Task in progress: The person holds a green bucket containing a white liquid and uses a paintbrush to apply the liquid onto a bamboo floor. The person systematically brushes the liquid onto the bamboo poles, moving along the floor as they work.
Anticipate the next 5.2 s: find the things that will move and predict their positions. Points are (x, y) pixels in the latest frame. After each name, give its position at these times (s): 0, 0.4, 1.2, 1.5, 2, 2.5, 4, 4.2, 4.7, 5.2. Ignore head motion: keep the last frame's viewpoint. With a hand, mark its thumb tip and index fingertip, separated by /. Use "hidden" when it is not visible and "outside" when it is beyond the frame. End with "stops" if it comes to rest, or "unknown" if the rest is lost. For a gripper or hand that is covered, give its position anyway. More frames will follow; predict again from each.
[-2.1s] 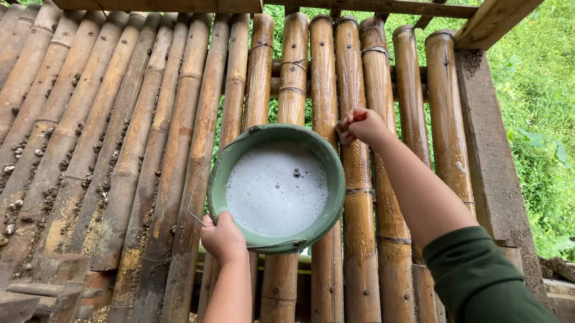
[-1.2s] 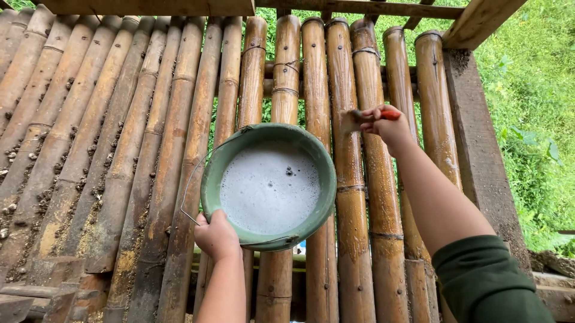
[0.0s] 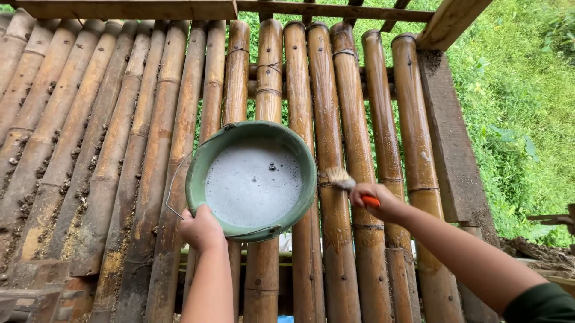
green plastic bucket: (252, 180) (247, 179) (241, 188) (233, 187) (238, 190) stops
paintbrush with red-orange handle: (354, 188) (360, 237) (309, 165) (359, 137) (317, 142) (319, 226) (315, 165) (322, 220) (320, 180) (329, 176)
left hand: (207, 212)/(203, 209) (209, 215)/(197, 208) (200, 224)/(194, 218) (190, 219)/(182, 214) (191, 220)/(186, 216) stops
right hand: (367, 207)/(363, 209) (384, 247)/(380, 250) (319, 167)/(321, 157) (380, 146)/(383, 131) (321, 151)/(317, 150) (325, 234)/(328, 235) (323, 178)/(318, 178) (341, 229)/(334, 230) (328, 191)/(322, 192) (336, 185)/(334, 184)

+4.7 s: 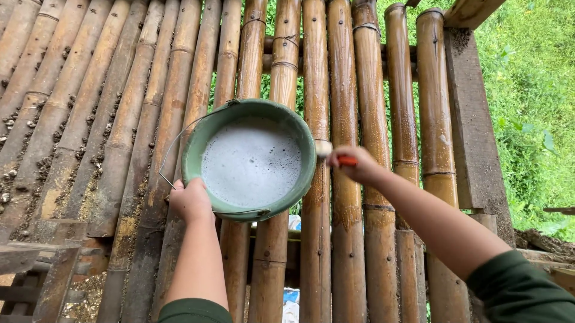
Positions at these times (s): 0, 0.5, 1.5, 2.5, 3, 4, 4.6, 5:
paintbrush with red-orange handle: (334, 156) (343, 152) (341, 218) (333, 176) (333, 196) (340, 155) (342, 181) (306, 130)
right hand: (341, 168)/(335, 168) (350, 162)/(348, 160) (363, 222)/(358, 222) (335, 187)/(332, 186) (350, 207)/(345, 205) (352, 159)/(340, 158) (356, 189)/(352, 189) (323, 147)/(335, 130)

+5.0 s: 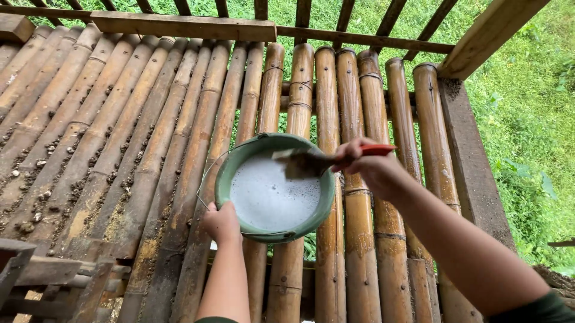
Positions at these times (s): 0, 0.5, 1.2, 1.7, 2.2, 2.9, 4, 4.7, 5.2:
green plastic bucket: (275, 188) (265, 191) (231, 204) (227, 205) (223, 204) (223, 204) (225, 202) (229, 199) (234, 190)
paintbrush with red-orange handle: (331, 159) (308, 171) (261, 194) (322, 175) (303, 204) (304, 179) (301, 192) (296, 215) (297, 238)
left hand: (229, 210)/(225, 204) (222, 214)/(218, 208) (192, 232)/(185, 227) (187, 235)/(180, 230) (182, 232)/(176, 227) (183, 232)/(171, 226) (185, 232)/(170, 228) (184, 225)/(177, 219) (187, 210)/(179, 202)
right hand: (345, 174)/(356, 159) (313, 186)/(318, 171) (265, 204)/(258, 200) (338, 178)/(337, 163) (316, 212)/(310, 202) (311, 185)/(309, 176) (299, 196)/(297, 200) (303, 225)/(294, 226) (316, 244)/(308, 243)

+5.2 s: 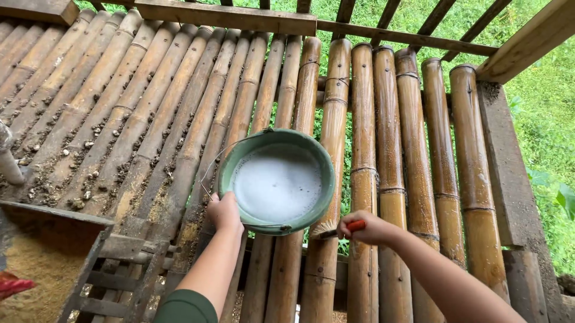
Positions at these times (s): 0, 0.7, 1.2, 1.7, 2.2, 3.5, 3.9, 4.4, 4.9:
paintbrush with red-orange handle: (338, 231) (366, 188) (367, 223) (366, 241) (354, 238) (340, 169) (322, 176) (357, 159) (343, 170)
left hand: (233, 198)/(223, 190) (233, 202)/(223, 194) (234, 203)/(226, 193) (235, 202)/(226, 194) (231, 204)/(212, 195) (233, 207)/(227, 204) stops
right hand: (356, 238)/(350, 237) (371, 199)/(379, 194) (379, 234)/(382, 227) (380, 256)/(382, 248) (366, 249)/(363, 254) (340, 186)/(348, 184) (330, 186)/(333, 175) (356, 161)/(370, 154) (336, 174)/(342, 168)

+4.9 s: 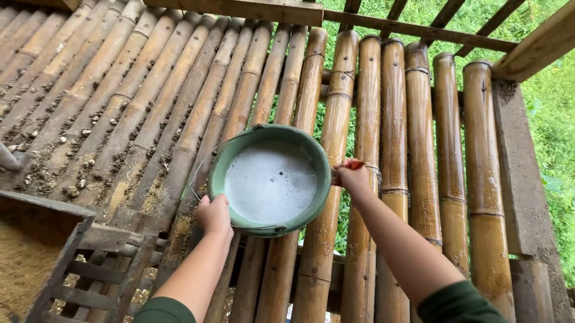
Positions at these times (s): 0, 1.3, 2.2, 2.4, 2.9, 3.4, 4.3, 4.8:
green plastic bucket: (270, 180) (271, 180) (268, 184) (269, 185) (270, 184) (271, 181) (274, 180) (241, 183)
paintbrush with red-orange handle: (343, 170) (360, 155) (351, 138) (355, 136) (360, 250) (351, 205) (365, 163) (274, 188)
left hand: (226, 203)/(220, 199) (229, 204)/(223, 198) (223, 206)/(215, 209) (223, 206)/(217, 209) (225, 207)/(218, 211) (226, 206)/(221, 202) (228, 206)/(225, 201) (192, 198)/(188, 195)
right hand: (336, 173)/(342, 167) (362, 167)/(365, 155) (355, 150)/(363, 139) (356, 141)/(355, 145) (371, 258)/(382, 255) (354, 225)/(356, 222) (363, 174)/(370, 182) (279, 198)/(273, 197)

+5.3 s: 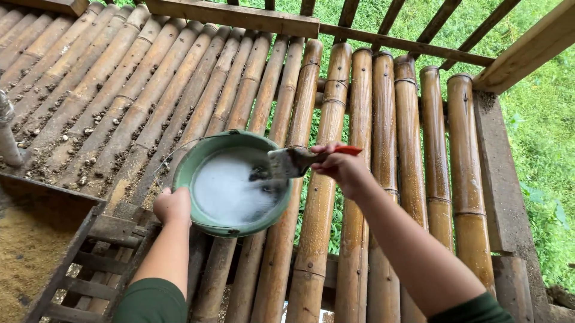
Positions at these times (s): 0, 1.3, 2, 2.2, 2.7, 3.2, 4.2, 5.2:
paintbrush with red-orange handle: (313, 159) (289, 246) (284, 260) (303, 201) (289, 229) (300, 236) (311, 176) (297, 217)
right hand: (323, 166)/(331, 154) (301, 257)/(306, 264) (294, 277)/(303, 281) (308, 208)/(306, 209) (296, 242)/(301, 246) (318, 244)/(317, 241) (317, 189)/(317, 183) (297, 233)/(296, 234)

